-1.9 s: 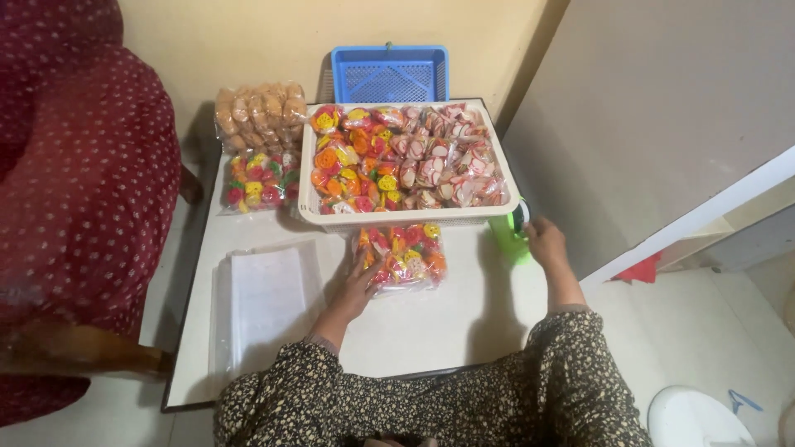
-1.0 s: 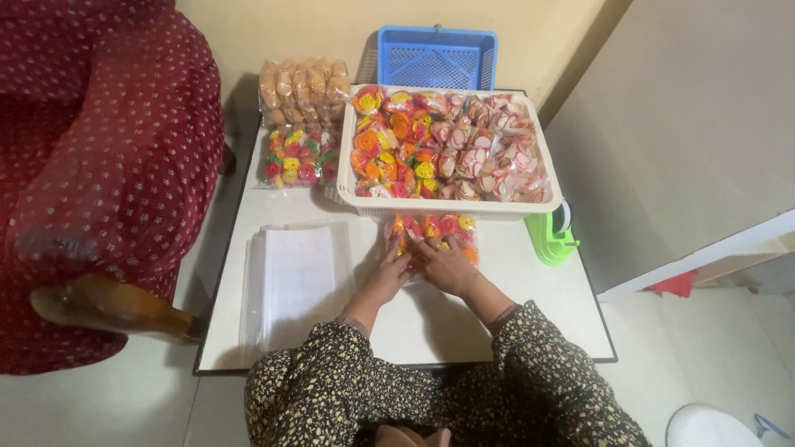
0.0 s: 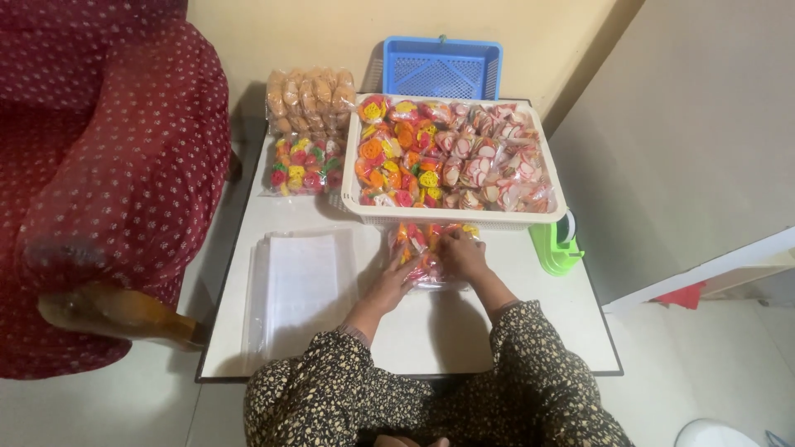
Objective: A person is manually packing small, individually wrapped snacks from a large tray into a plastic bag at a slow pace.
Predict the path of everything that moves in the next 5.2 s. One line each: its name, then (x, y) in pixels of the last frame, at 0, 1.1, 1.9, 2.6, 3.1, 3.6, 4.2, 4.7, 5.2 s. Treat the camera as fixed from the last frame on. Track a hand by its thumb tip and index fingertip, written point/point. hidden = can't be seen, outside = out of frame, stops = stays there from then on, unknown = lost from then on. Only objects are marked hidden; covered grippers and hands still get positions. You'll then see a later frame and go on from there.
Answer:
filled clear bag of colorful snack packets: (434, 255) (451, 281) (443, 277) (439, 278) (432, 290) (376, 259) (310, 162) (295, 152) (296, 144)
left hand: (415, 280)/(423, 253) (426, 247)/(405, 253) (443, 288)/(427, 254) (430, 279)/(398, 258) (403, 295)/(401, 288) (329, 265)/(323, 251) (265, 168)/(258, 177) (246, 153)/(244, 157) (270, 154)/(254, 146)
right hand: (439, 266)/(440, 252) (509, 238)/(503, 257) (445, 281)/(453, 257) (474, 281)/(483, 270) (468, 296)/(478, 279) (414, 278)/(429, 248) (343, 175)/(355, 145) (325, 170)/(332, 135) (321, 158)/(327, 145)

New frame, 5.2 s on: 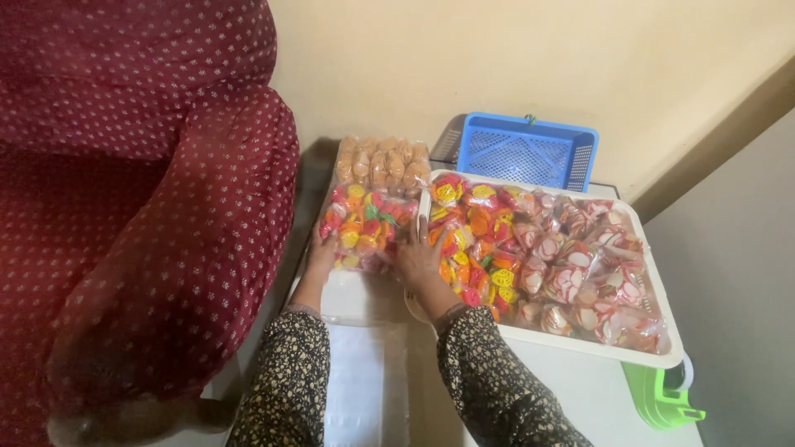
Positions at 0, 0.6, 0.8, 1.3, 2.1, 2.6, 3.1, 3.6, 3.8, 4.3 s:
clear plastic bag: hidden (371, 395) (371, 395) (361, 428) (415, 430) (517, 424) outside outside outside outside
left hand: (338, 229)/(322, 217) (339, 264)/(323, 253) (364, 297)/(358, 281) (391, 385)/(412, 370) (390, 398)/(409, 390) (392, 391)/(410, 386) (483, 428)/(483, 396) outside/(541, 445) outside/(541, 442) outside
right hand: (395, 248)/(402, 231) (513, 310)/(512, 286) (520, 328)/(516, 311) (465, 413)/(447, 386) (473, 441)/(465, 426) outside/(608, 417) outside outside/(588, 427) outside/(605, 421) outside/(693, 428)

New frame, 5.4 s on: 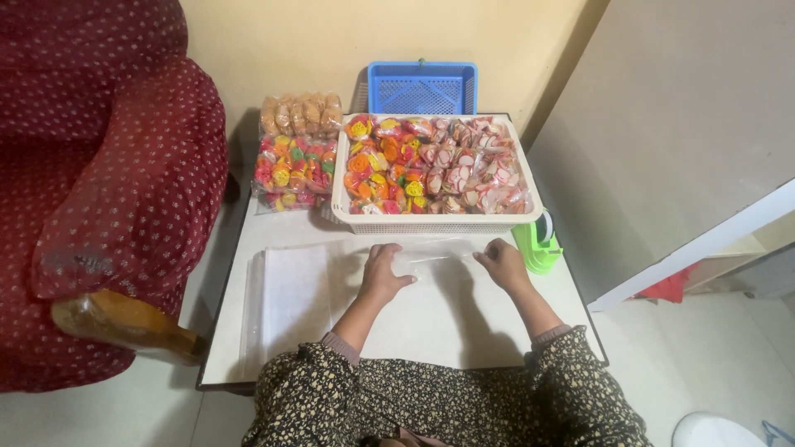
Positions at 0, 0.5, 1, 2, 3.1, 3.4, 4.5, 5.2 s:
clear plastic bag: (437, 258) (426, 261) (427, 265) (437, 270) (440, 264) (440, 266) (427, 269) (425, 271)
left hand: (412, 281)/(399, 250) (377, 256)/(374, 245) (385, 266)/(384, 259) (383, 249)/(393, 258) (404, 263)/(395, 247) (405, 273)/(396, 249) (379, 275)/(375, 269) (385, 274)/(384, 273)
right hand: (476, 258)/(486, 255) (479, 277)/(478, 266) (473, 278)/(470, 270) (482, 262)/(478, 265) (479, 268)/(477, 241) (480, 271)/(477, 249) (485, 278)/(479, 271) (467, 286)/(464, 271)

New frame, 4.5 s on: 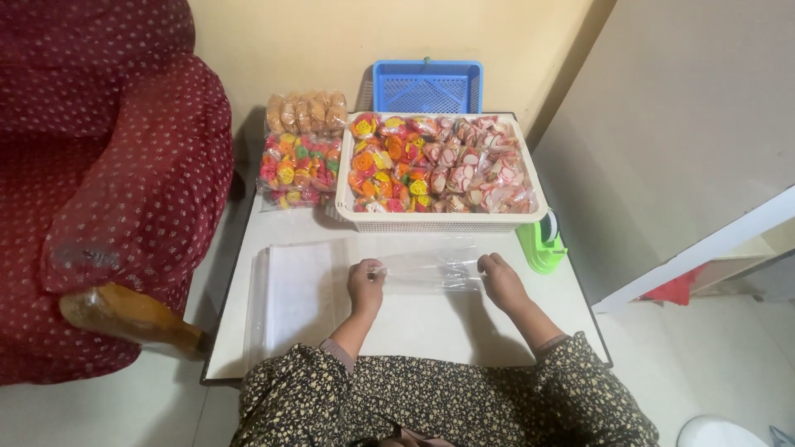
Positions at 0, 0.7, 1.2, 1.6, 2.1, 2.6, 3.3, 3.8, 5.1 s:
clear plastic bag: (430, 267) (428, 270) (420, 277) (441, 270) (451, 271) (442, 268) (434, 258) (435, 277) (430, 265)
left hand: (382, 273)/(378, 267) (388, 272)/(387, 271) (374, 266)/(373, 258) (402, 264)/(406, 269) (408, 261)/(395, 288) (394, 249)/(391, 255) (372, 263)/(385, 252) (400, 302)/(416, 295) (392, 311)/(406, 280)
right hand: (488, 277)/(482, 269) (470, 285)/(467, 270) (466, 289)/(461, 282) (484, 261)/(479, 254) (507, 240)/(500, 250) (478, 278)/(484, 246) (497, 268)/(477, 246) (490, 288)/(482, 269) (450, 293)/(444, 290)

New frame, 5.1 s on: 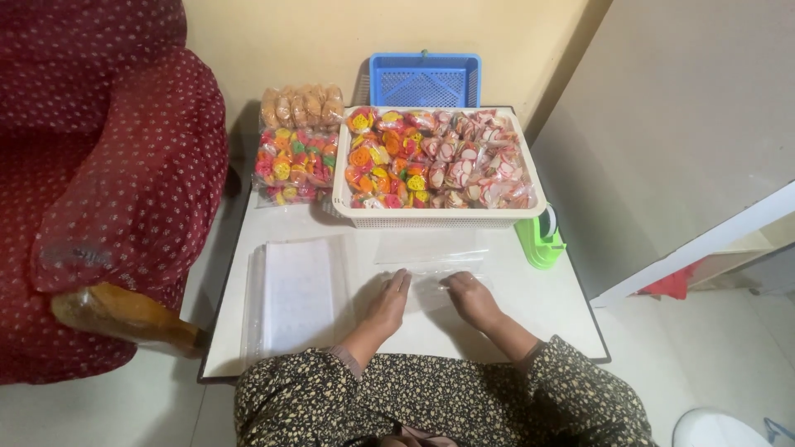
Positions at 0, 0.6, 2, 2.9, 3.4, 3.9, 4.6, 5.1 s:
clear plastic bag: (430, 258) (407, 267) (362, 259) (367, 255) (382, 260) (392, 263) (403, 262) (396, 262)
small packet of red, white and green crackers: (380, 201) (380, 201) (381, 202) (401, 184) (404, 274) (401, 271) (403, 258) (378, 256)
left hand: (392, 305)/(406, 274) (378, 309)/(390, 274) (343, 280)/(341, 253) (343, 272)/(345, 251) (368, 291)/(370, 265) (382, 302)/(397, 268) (394, 316)/(419, 294) (392, 311)/(412, 282)
right hand: (450, 287)/(444, 284) (453, 302)/(429, 266) (405, 206)/(401, 198) (415, 193)/(416, 183) (416, 283)/(416, 271) (412, 279)/(417, 273) (408, 270)/(420, 259) (389, 274)/(392, 263)

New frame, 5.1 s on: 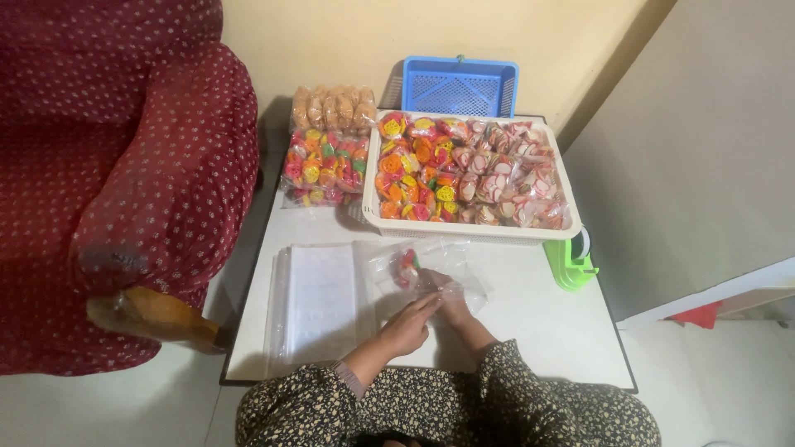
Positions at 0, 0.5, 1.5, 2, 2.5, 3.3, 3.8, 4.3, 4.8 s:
small packet of red, orange and yellow crackers: (416, 211) (416, 211) (423, 205) (423, 203) (425, 207) (464, 276) (423, 296) (428, 271) (424, 277)
left hand: (420, 327)/(441, 298) (414, 325)/(431, 299) (401, 323)/(421, 301) (399, 318)/(421, 294) (400, 318)/(422, 290) (408, 307)/(419, 276) (407, 313)/(419, 276) (402, 311)/(416, 276) (407, 309)/(410, 304)
right hand: (417, 287)/(420, 275) (459, 316)/(454, 310) (427, 214)/(419, 197) (422, 210)/(424, 204) (425, 200)/(421, 195) (471, 288)/(474, 271) (427, 304)/(426, 284) (433, 280)/(428, 279) (450, 312)/(443, 305)

